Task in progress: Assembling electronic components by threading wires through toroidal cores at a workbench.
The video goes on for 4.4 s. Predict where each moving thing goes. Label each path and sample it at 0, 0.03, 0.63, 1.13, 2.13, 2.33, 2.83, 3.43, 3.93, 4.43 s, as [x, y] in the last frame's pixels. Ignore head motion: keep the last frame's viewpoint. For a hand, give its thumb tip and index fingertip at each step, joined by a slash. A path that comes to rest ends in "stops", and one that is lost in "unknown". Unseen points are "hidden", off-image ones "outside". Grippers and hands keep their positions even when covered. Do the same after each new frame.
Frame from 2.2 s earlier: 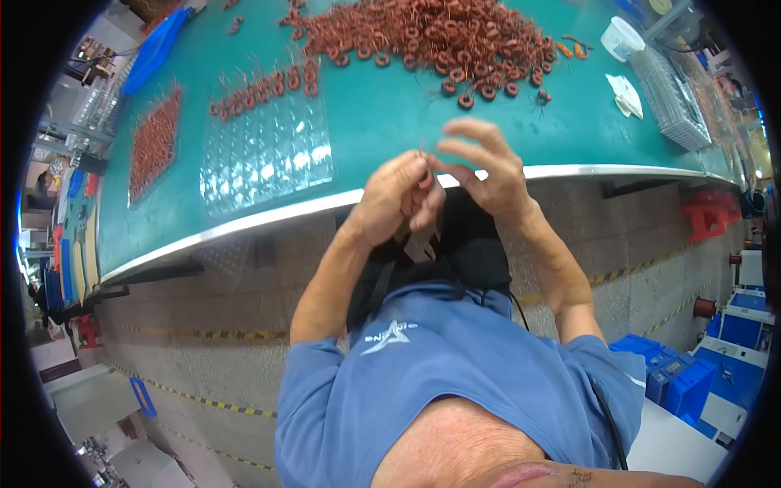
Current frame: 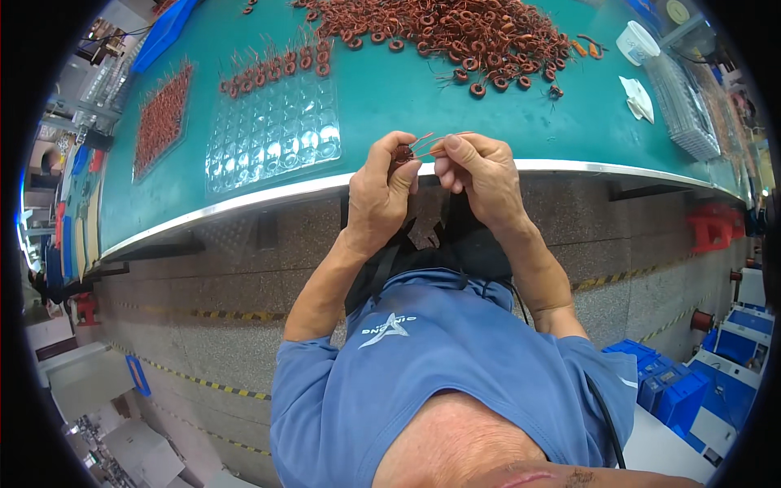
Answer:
copper-wound toroidal coil: [402, 155] [401, 154] [412, 174] [424, 161] [408, 166] [396, 162] [209, 101] [215, 101] [224, 96] [224, 96]
copper-wound toroidal coil: [461, 76] [461, 76] [461, 76] [461, 76] [461, 76] [461, 76] [461, 76] [461, 76] [443, 73] [406, 95]
left hand: [415, 160]/[409, 139] [414, 160]/[408, 140] [411, 157]/[428, 161] [426, 170]/[426, 148] [409, 159]/[423, 160] [393, 158]/[401, 149] [210, 95]/[212, 94] [212, 99]/[210, 98] [219, 167]/[216, 158] [392, 126]/[373, 102]
right hand: [450, 137]/[433, 150] [448, 136]/[432, 150] [445, 151]/[440, 151] [446, 148]/[440, 164] [421, 150]/[421, 147] [418, 143]/[416, 142] [456, 128]/[458, 119] [457, 132]/[458, 119] [456, 75]/[442, 63] [414, 72]/[412, 70]

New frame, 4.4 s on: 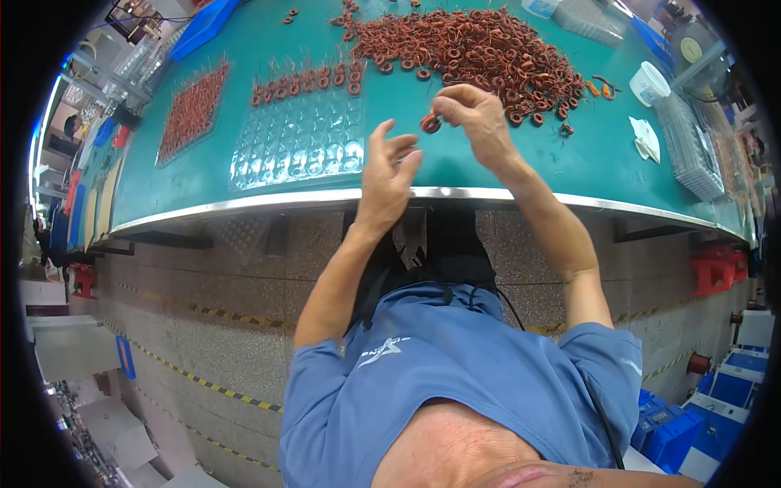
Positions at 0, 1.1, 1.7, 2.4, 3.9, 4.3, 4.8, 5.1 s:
copper-wound toroidal coil: [430, 123] hidden [493, 140] [489, 143] [497, 179] [477, 173] [466, 179] [468, 178]
left hand: [414, 150]/[398, 127] [474, 125]/[479, 133] [506, 138]/[506, 137] [507, 148]/[505, 130] [488, 179]/[489, 177] [466, 167]/[468, 165] [462, 184]/[465, 173] [464, 189]/[463, 176]
right hand: [439, 103]/[437, 101] [483, 138]/[488, 130] [525, 124]/[516, 129] [519, 157]/[517, 150] [530, 173]/[513, 174] [526, 164]/[508, 174] [479, 173]/[472, 190] [482, 180]/[482, 191]

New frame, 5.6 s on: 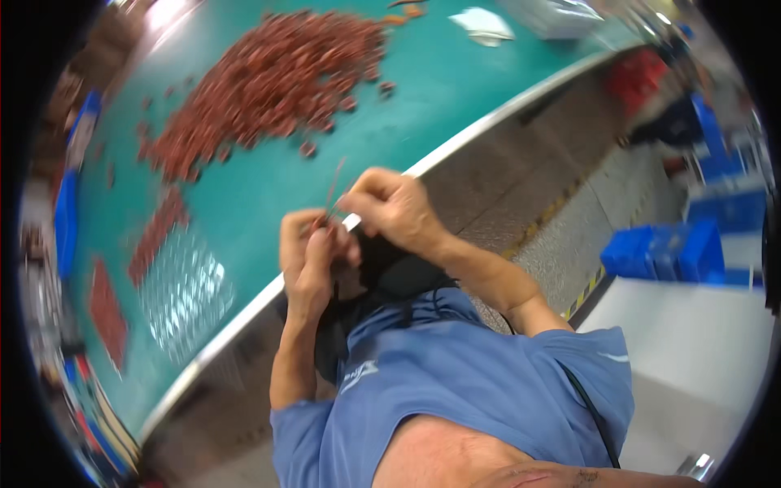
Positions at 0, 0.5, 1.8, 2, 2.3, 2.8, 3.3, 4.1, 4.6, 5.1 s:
copper-wound toroidal coil: [322, 224] [306, 251] [165, 244] [167, 242] [168, 258] stops
copper-wound toroidal coil: [309, 149] [309, 149] [309, 149] [309, 149] [309, 149] [309, 149] [296, 152] [243, 263] [229, 296] [242, 300]
left hand: [318, 228]/[325, 216] [301, 252]/[310, 241] [164, 245]/[164, 240] [164, 247]/[161, 240] [175, 311]/[166, 302] [197, 330]/[181, 315] [198, 333]/[185, 321] [228, 270]/[237, 243] [226, 291]/[228, 276] [242, 295]/[242, 280]
right hand: [341, 200]/[345, 207] [323, 223]/[306, 225] [289, 211]/[292, 207] [287, 217]/[291, 214] [283, 224]/[287, 221] [298, 170]/[288, 144] [295, 174]/[284, 160] [245, 271]/[224, 265] [297, 238]/[285, 212] [333, 129]/[332, 107]

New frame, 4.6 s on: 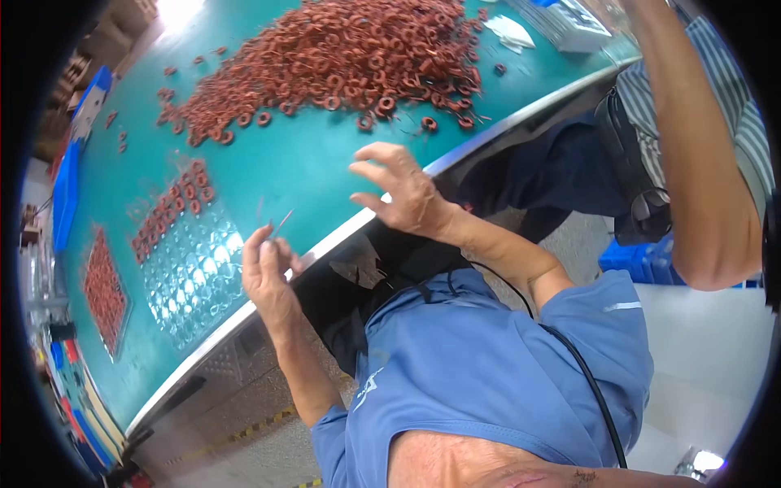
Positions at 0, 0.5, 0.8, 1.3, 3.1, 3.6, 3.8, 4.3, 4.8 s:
copper-wound toroidal coil: [269, 248] [284, 253] [325, 224] [479, 151] hidden hidden [486, 136] [466, 135] [441, 135]
copper-wound toroidal coil: hidden hidden hidden [474, 214] hidden hidden hidden [564, 112] [496, 73]
copper-wound toroidal coil: hidden hidden hidden hidden [370, 198] [372, 185] [427, 190] [558, 119] [504, 71]
left hand: [267, 241]/[271, 226] [286, 247]/[286, 232] [326, 221]/[327, 208] [475, 152]/[485, 141] [459, 84]/[450, 66] [469, 105]/[453, 91] [479, 124]/[471, 114] [501, 135]/[513, 128] [450, 136]/[445, 122]
right hand: [361, 194]/[360, 162] [407, 100]/[413, 79] [507, 167]/[510, 159] [485, 212]/[488, 206] [376, 185]/[373, 182] [397, 191]/[397, 191] [443, 186]/[443, 185] [592, 119]/[595, 113] [503, 147]/[509, 111]

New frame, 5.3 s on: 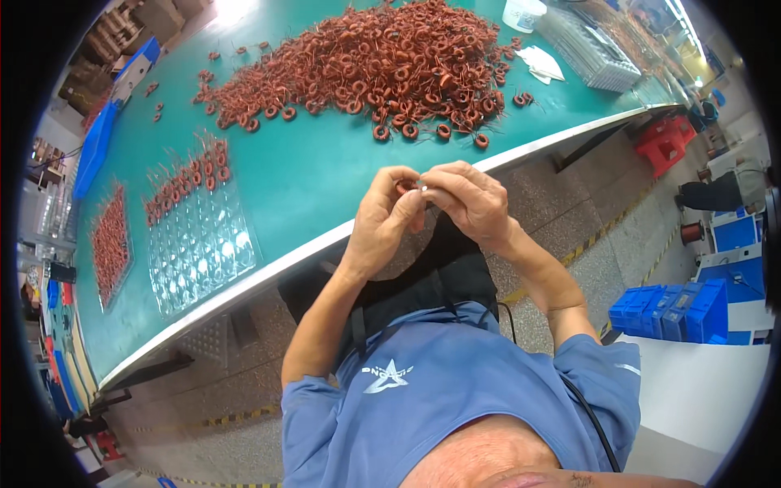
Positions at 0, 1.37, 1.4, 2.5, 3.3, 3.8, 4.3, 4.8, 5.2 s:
copper-wound toroidal coil: [406, 190] [337, 214] [338, 216] [359, 244] [359, 238] [345, 233] [328, 225] [316, 226] [313, 217]
left hand: [419, 191]/[418, 180] [346, 209]/[344, 193] [346, 213]/[345, 197] [359, 239]/[376, 239] [364, 263]/[354, 240] [340, 248]/[341, 236] [322, 233]/[321, 233] [318, 219]/[317, 201] [305, 212]/[320, 205]
right hand: [426, 193]/[428, 176] [366, 181]/[366, 194] [368, 179]/[369, 198] [386, 210]/[376, 205] [369, 227]/[374, 238] [359, 219]/[363, 228] [338, 212]/[344, 224] [330, 202]/[327, 199] [317, 202]/[314, 190]

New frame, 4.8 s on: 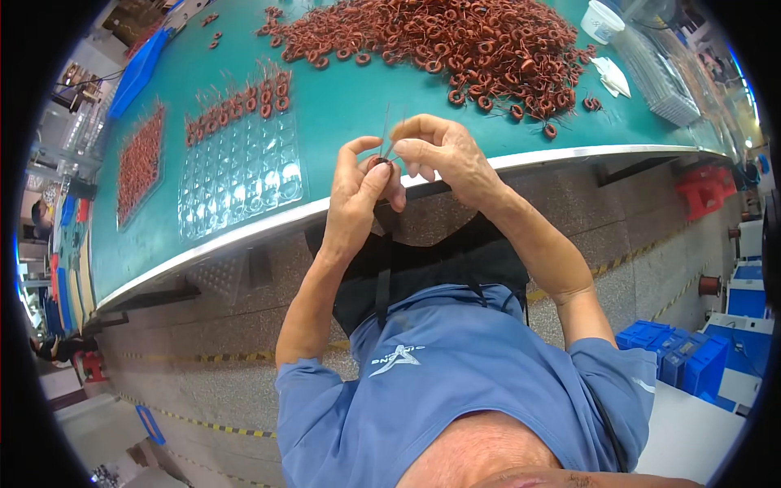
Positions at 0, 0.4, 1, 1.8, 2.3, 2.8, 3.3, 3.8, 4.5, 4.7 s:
copper-wound toroidal coil: [379, 167] [376, 158] [188, 143] [250, 117] stops
copper-wound toroidal coil: [550, 131] [550, 131] [550, 131] [552, 132] [459, 152] [434, 184] [448, 181] [426, 168] [417, 172] [413, 189]
left hand: [384, 160]/[382, 144] [370, 151]/[385, 148] [191, 139]/[192, 136] [223, 156]/[224, 150] [445, 158]/[450, 143] [438, 190]/[439, 184] [446, 182]/[456, 172] [418, 149]/[433, 158] [417, 178]/[419, 160] [408, 182]/[426, 190]
right hand: [400, 146]/[394, 144] [385, 143]/[381, 132] [464, 123]/[464, 117] [543, 130]/[557, 113] [474, 143]/[468, 135] [451, 161]/[444, 158] [457, 163]/[461, 158] [459, 140]/[448, 147] [450, 152]/[441, 167] [439, 157]/[435, 159]

